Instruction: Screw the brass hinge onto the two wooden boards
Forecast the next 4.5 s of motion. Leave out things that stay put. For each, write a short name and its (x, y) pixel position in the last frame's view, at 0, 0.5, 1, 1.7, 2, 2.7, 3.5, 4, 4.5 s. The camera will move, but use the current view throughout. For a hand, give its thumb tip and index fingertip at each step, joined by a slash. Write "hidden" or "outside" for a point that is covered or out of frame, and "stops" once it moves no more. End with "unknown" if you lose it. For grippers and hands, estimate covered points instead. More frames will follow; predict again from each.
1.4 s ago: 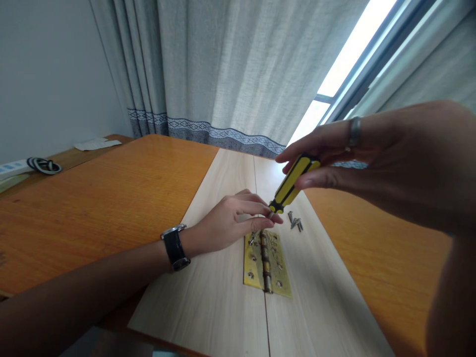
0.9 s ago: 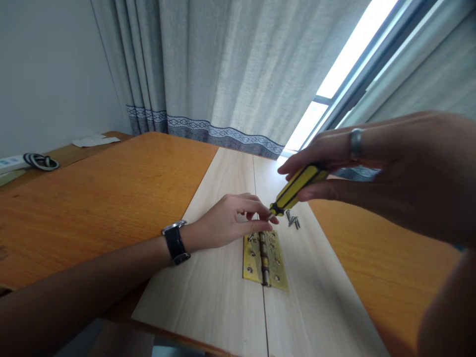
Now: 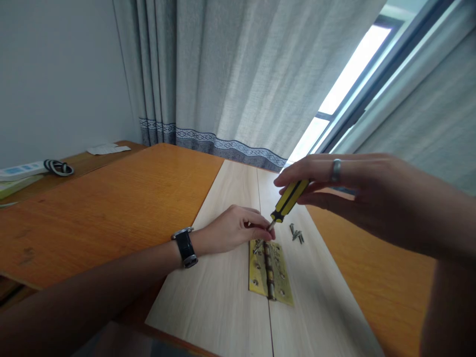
yellow and black screwdriver: (283, 207) (284, 209) (281, 210) (281, 221) (282, 225) (282, 220) (278, 221) (276, 224) (274, 227)
small metal screw: (257, 249) (259, 249) (258, 249) (252, 254) (250, 256) (250, 256) (246, 256) (245, 257) (244, 258)
left hand: (274, 237)/(277, 244) (276, 241)/(275, 246) (274, 236)/(275, 250) (273, 240)/(274, 256) (276, 248)/(275, 257) (273, 246)/(273, 257) (269, 245)/(268, 259) (265, 247)/(269, 261) (266, 249)/(269, 266)
right hand: (293, 197)/(276, 187) (287, 199)/(279, 191) (278, 194)/(282, 188) (294, 217)/(277, 210) (294, 219)/(300, 214) (271, 208)/(303, 217) (289, 224)/(284, 216) unknown

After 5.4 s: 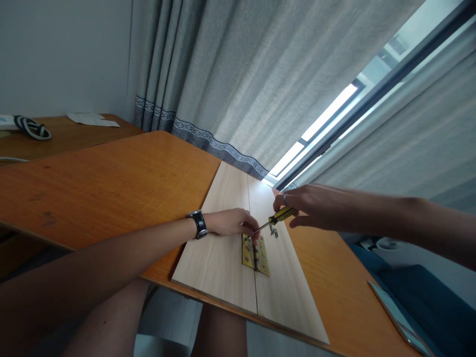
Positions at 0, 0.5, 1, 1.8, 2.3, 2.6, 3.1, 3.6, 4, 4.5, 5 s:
yellow and black screwdriver: (274, 219) (274, 216) (274, 219) (270, 218) (273, 218) (271, 220) (270, 220) (271, 219) (267, 219) (280, 216) (300, 242)
left hand: (256, 235)/(259, 246) (259, 237)/(259, 240) (258, 234)/(258, 239) (252, 215)/(255, 221) (246, 216)/(251, 221) (236, 206)/(241, 210) (218, 186)/(222, 184) (217, 186)/(220, 183) (216, 185)/(220, 183) (200, 187)/(205, 184) (198, 199)/(203, 199)
right hand: (286, 221)/(279, 216) (282, 223)/(271, 208) (274, 219)/(274, 211) (278, 220)/(277, 217) (281, 220)/(275, 212) (269, 222)/(280, 221) (272, 226)/(275, 220) (276, 232)/(270, 217) (267, 226)/(274, 217) (284, 219)/(291, 220) (307, 252)/(298, 245)

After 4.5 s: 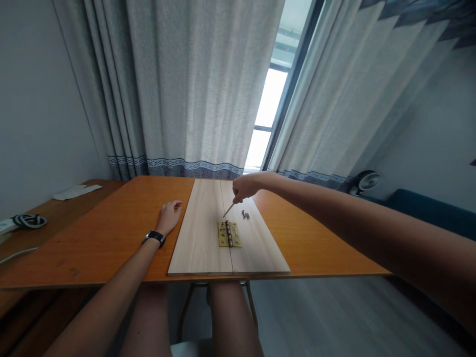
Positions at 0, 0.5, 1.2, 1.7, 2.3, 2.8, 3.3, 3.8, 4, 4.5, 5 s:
yellow and black screwdriver: (234, 203) (260, 215) (237, 212) (235, 210) (233, 208) (230, 209) (223, 209) (225, 208) (227, 205) (222, 209) (218, 205)
left hand: (179, 207)/(184, 204) (179, 217)/(184, 215) (177, 216)/(183, 216) (178, 217)/(184, 216) (176, 217)/(182, 212) (177, 217)/(182, 212) (178, 217)/(183, 213) stops
right hand: (236, 204)/(243, 202) (265, 219)/(261, 218) (239, 211)/(237, 211) (237, 209)/(236, 209) (235, 208)/(234, 207) (232, 209)/(231, 209) (223, 212)/(223, 206) (222, 212)/(232, 207) (232, 210)/(229, 204) (219, 215)/(230, 208) (226, 213)/(225, 207)

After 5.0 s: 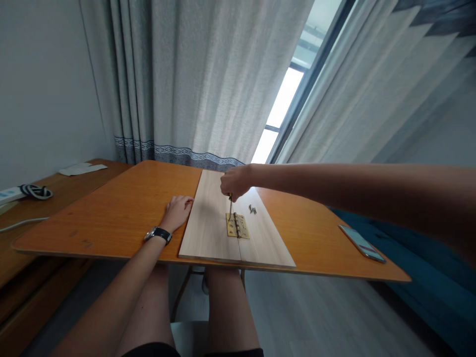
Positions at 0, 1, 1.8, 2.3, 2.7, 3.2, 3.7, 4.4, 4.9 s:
yellow and black screwdriver: (231, 197) (239, 178) (256, 203) (264, 199) (234, 221) (237, 229) (240, 231) (253, 197) (261, 195)
small metal screw: hidden hidden (253, 210) (262, 209) (255, 213) (245, 218) (233, 224) stops
left hand: (189, 205)/(194, 203) (190, 205)/(194, 204) (191, 206)/(194, 205) (191, 205)/(195, 203) (201, 205)/(204, 206) (231, 219)/(232, 221) (236, 229)/(233, 228) stops
right hand: (238, 206)/(237, 200) (242, 189)/(246, 185) (256, 210)/(255, 210) (262, 205)/(263, 208) (240, 223)/(232, 220) (243, 226)/(235, 224) (240, 228)/(239, 230) (256, 207)/(250, 196) (266, 193)/(268, 188)

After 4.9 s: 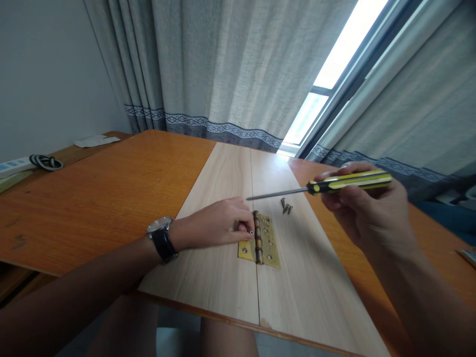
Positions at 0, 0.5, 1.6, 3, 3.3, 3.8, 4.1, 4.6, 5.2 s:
yellow and black screwdriver: (320, 186) (307, 200) hidden (284, 194) (279, 198) (273, 203) (269, 197) (268, 208) (270, 204)
small metal screw: (251, 234) (249, 236) (250, 235) (252, 252) (252, 252) (253, 261) (253, 264) (253, 250) (252, 246)
left hand: (253, 239)/(249, 241) (252, 239)/(245, 240) (253, 240)/(246, 240) (290, 206)/(289, 206) (279, 209)/(285, 211) (272, 216)/(275, 203) (272, 215)/(269, 212) (253, 233)/(258, 234) (254, 228)/(260, 234)
right hand: (339, 185)/(341, 171) (331, 192)/(322, 175) unknown

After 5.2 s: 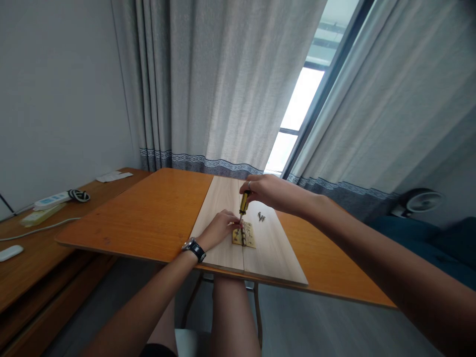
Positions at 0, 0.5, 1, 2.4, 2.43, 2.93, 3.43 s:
left hand: (241, 226)/(244, 230) (241, 227)/(243, 233) (243, 226)/(244, 230) (239, 229)/(242, 232) (238, 229)/(241, 231) (227, 240)/(228, 239) (227, 238)/(228, 239)
right hand: (245, 199)/(242, 198) (250, 200)/(243, 197) (250, 199)/(240, 195) (246, 219)/(246, 216) (244, 220)/(245, 216) (247, 216)/(247, 207) (241, 215)/(247, 205)

